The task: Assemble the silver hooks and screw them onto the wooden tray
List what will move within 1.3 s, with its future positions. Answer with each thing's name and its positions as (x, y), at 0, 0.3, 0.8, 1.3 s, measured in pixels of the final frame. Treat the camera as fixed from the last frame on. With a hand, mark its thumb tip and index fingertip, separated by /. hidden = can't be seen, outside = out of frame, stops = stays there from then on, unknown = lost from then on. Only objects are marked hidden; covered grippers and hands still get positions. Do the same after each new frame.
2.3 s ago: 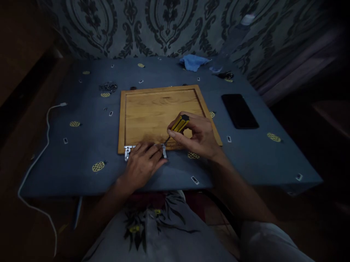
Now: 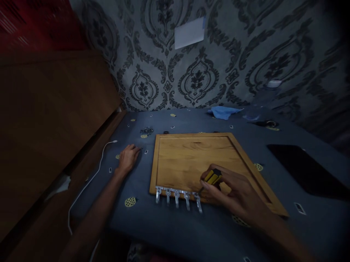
left hand: (139, 150)/(141, 151) (139, 151)/(139, 151) (155, 164)/(154, 162) (199, 196)/(198, 193)
right hand: (203, 179)/(206, 186) (201, 181)/(206, 187) (202, 183)/(213, 192) (204, 181)/(218, 192)

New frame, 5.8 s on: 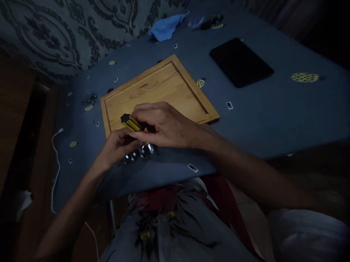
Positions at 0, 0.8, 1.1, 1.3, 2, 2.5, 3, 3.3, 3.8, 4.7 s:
yellow and black screwdriver: (135, 126) (138, 124) (164, 112) (174, 116) (176, 119) stops
left hand: (148, 141)/(143, 139) (155, 152)/(147, 140) stops
right hand: (127, 131)/(138, 132) (129, 129)/(146, 131) (150, 118)/(172, 122) (165, 120)/(178, 120) (159, 148)/(155, 149) (164, 148)/(161, 148) (155, 146)/(154, 146) (140, 144)/(152, 139) (148, 144)/(145, 143) (154, 146)/(145, 145)

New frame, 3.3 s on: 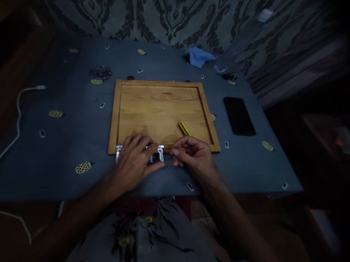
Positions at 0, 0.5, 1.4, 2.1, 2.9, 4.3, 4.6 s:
yellow and black screwdriver: (187, 133) (187, 133) (187, 133) (188, 134) (203, 137) (183, 127) (184, 127)
small screw: (170, 151) (161, 149) hidden (161, 147) (161, 147) (163, 151) (164, 151)
right hand: (166, 151)/(173, 148) (162, 150)/(160, 149) (166, 154)/(157, 150) (180, 133)/(181, 125) (208, 132)/(200, 127) (167, 131)/(173, 127) (173, 128)/(181, 131)

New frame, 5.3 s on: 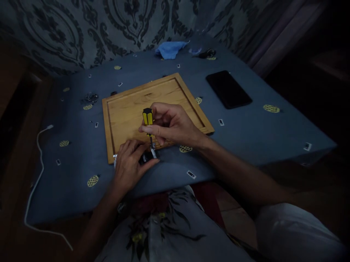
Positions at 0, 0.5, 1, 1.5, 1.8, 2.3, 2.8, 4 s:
yellow and black screwdriver: (149, 124) (149, 126) (151, 120) (148, 122) (145, 127) (142, 138) (141, 140) (151, 138)
right hand: (139, 134)/(153, 127) (141, 130)/(152, 131) (142, 116)/(152, 118) (138, 122)/(150, 124) (137, 132)/(150, 131) (136, 142)/(141, 137) (140, 141)/(139, 134) (148, 135)/(153, 134)

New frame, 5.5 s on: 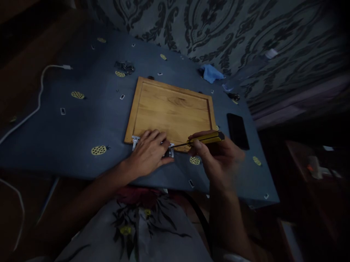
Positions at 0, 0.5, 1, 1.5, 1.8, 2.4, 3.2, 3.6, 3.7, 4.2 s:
yellow and black screwdriver: (200, 140) (210, 141) (206, 141) (201, 143) (202, 142) (200, 143) (221, 145) (212, 144) (210, 144) (207, 142)
right hand: (191, 140)/(193, 138) (206, 137)/(205, 138) (198, 138)/(199, 139) (192, 146)/(193, 136) (190, 141)/(193, 139) (184, 143)/(191, 142) (206, 138)/(207, 142) (197, 141)/(199, 142) (197, 141)/(198, 142) (192, 141)/(194, 141)

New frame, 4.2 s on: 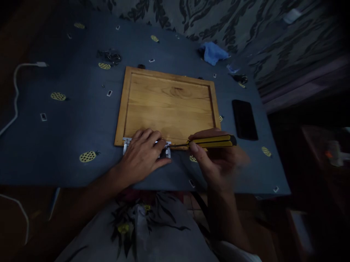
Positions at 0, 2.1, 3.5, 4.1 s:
yellow and black screwdriver: (206, 142) (209, 145) (216, 145) (205, 143)
right hand: (188, 141)/(191, 141) (199, 142)/(200, 141) (210, 137)/(214, 143) (189, 138)/(197, 141)

